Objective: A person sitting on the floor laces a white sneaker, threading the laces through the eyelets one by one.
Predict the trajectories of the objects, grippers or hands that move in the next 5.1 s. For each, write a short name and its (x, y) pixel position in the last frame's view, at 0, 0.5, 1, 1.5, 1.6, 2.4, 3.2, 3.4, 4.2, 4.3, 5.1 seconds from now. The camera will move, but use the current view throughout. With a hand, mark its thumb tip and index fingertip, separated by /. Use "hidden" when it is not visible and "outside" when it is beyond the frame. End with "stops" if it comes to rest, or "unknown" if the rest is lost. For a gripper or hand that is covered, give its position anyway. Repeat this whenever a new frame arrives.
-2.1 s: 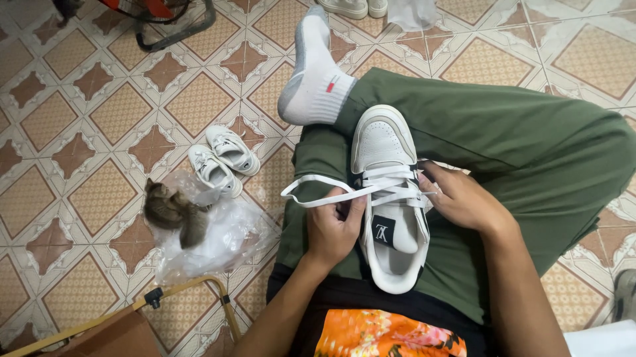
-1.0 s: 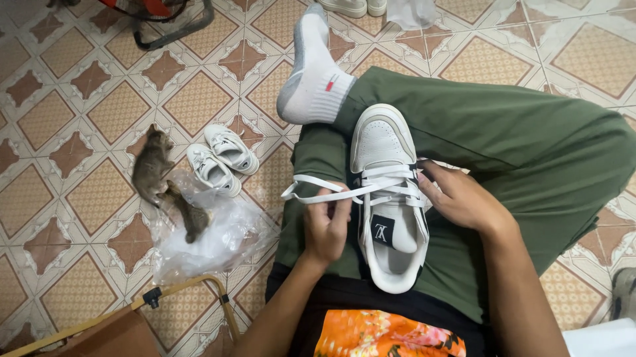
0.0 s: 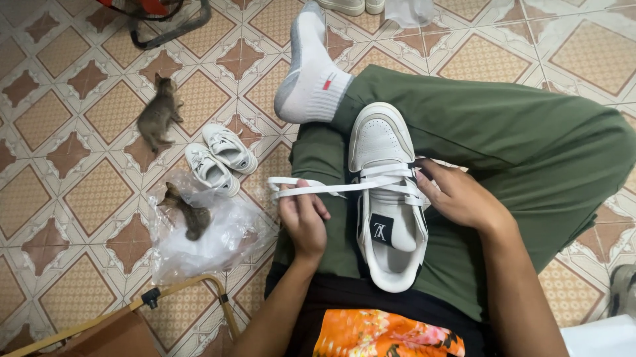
white shoelace: (356, 186) (355, 187) (359, 188) (387, 194) (391, 194) (388, 193) (386, 177) (387, 176) (383, 200) (380, 203) (371, 200)
left hand: (293, 181)/(307, 198) (339, 201)/(333, 225) (345, 197)/(319, 180) (389, 256)/(381, 241) (422, 302)/(417, 283) (411, 245)/(407, 240) (428, 228)/(420, 198) (423, 227)/(419, 208) (361, 223)/(352, 245) (336, 235)/(327, 261) (350, 251)/(341, 251)

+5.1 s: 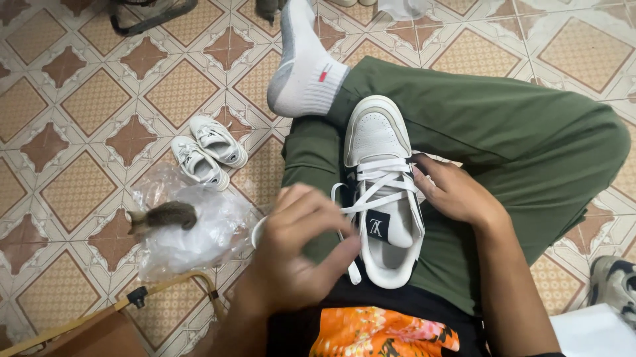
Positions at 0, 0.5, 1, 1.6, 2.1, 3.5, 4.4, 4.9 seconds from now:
white shoelace: (373, 196) (390, 187) (390, 180) (390, 183) (387, 181) (346, 200) (346, 202) (397, 197)
left hand: (352, 250)/(342, 250) (400, 190)/(404, 174) (398, 177)/(420, 172) (407, 178)/(402, 139) (408, 181)/(384, 124) (425, 212)/(424, 206) (444, 194)/(433, 196) (439, 199)/(427, 212)
right hand: (416, 174)/(415, 168) (410, 168)/(416, 174) (411, 171)/(415, 174) (411, 169)/(413, 173) (411, 170)/(413, 173) (414, 179)/(413, 172) (415, 188)/(414, 173) (411, 177)/(414, 175)

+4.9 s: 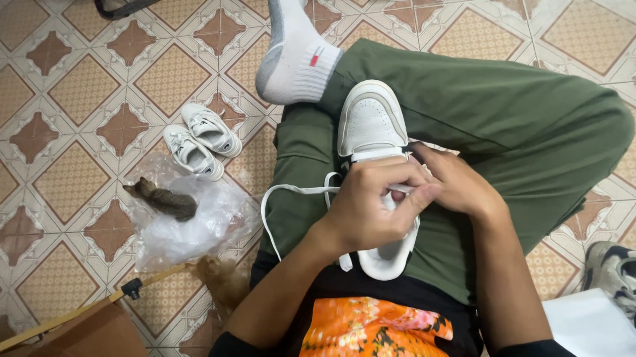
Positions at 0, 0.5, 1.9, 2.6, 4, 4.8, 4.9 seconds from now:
white shoelace: (393, 188) (374, 163) (366, 172) (373, 166) (367, 170) (376, 191) (375, 190)
left hand: (436, 190)/(424, 203) (426, 179)/(405, 187) (451, 212)/(425, 213) (443, 198)/(407, 210) (426, 192)/(407, 204) (507, 301)/(478, 298) (501, 299)/(477, 295)
right hand: (409, 166)/(412, 164) (406, 163)/(413, 165) (406, 167)/(414, 167) (423, 153)/(415, 168) (419, 144)/(420, 178) (423, 151)/(405, 154) (421, 151)/(403, 151)

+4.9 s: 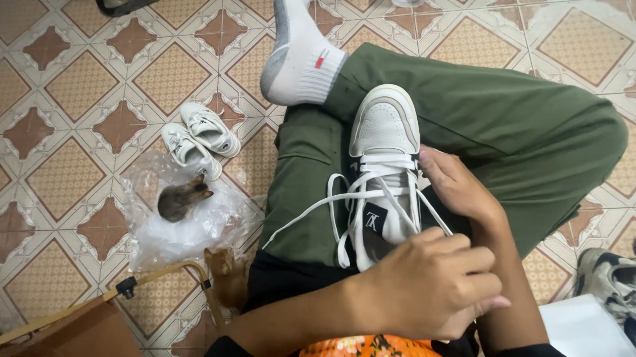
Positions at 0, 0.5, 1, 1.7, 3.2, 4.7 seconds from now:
white shoelace: (379, 190) (373, 174) (421, 205) (375, 180) (431, 198) (452, 183)
left hand: (503, 299)/(479, 296) (403, 203)/(410, 190) (420, 196)/(414, 182) (468, 235)/(469, 234) (446, 202)/(447, 184) (425, 205)/(430, 159)
right hand: (422, 155)/(403, 154) (420, 156)/(409, 166) (419, 159)/(411, 170) (420, 172)/(414, 176) (426, 195)/(426, 192) (418, 185)/(419, 186)

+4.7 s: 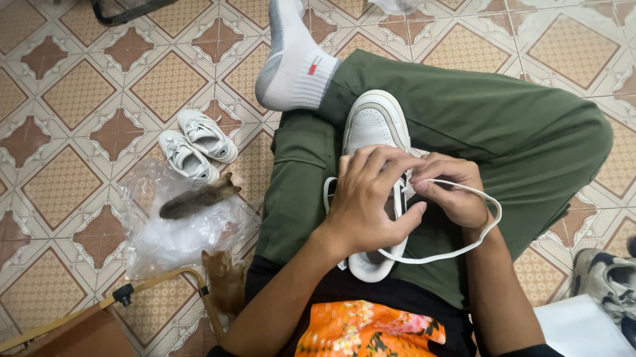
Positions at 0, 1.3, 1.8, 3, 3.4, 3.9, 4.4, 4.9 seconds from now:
white shoelace: (447, 184) (457, 176) (516, 159) (437, 182) (396, 200) (374, 182) (369, 181) (371, 188)
left hand: (420, 207)/(424, 161) (423, 205)/(419, 176) (420, 206)/(420, 174) (415, 200)/(419, 179) (392, 189)/(412, 180) (370, 196)/(385, 186) (367, 202)/(370, 177) (362, 200)/(372, 181)
right hand: (414, 186)/(414, 188) (414, 184)/(411, 187) (474, 148)/(470, 158) (413, 154)/(405, 172) (413, 155)/(409, 176) stops

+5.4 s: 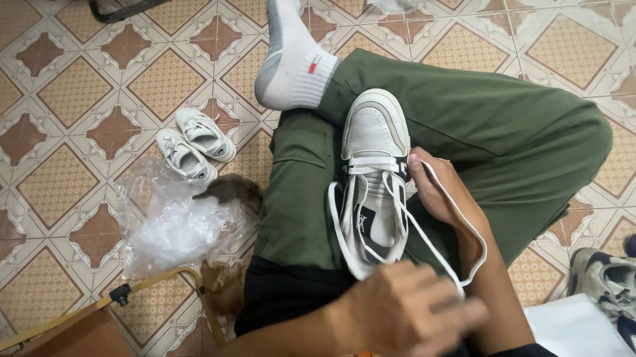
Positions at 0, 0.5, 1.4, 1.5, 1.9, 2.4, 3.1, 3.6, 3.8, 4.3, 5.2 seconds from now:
white shoelace: (394, 195) (381, 199) (373, 194) (374, 194) (374, 195) (375, 195) (374, 196) (374, 195) (375, 200) (387, 190) (387, 184)
left hand: (454, 306)/(464, 299) (436, 311)/(420, 311) (345, 177)/(348, 173) (346, 177)/(349, 171) (353, 176)/(355, 167) (349, 171)/(353, 170) (348, 169)/(347, 170) (355, 170)/(356, 171) (379, 164)/(377, 160) (386, 169)/(401, 156) (382, 158)/(396, 157)

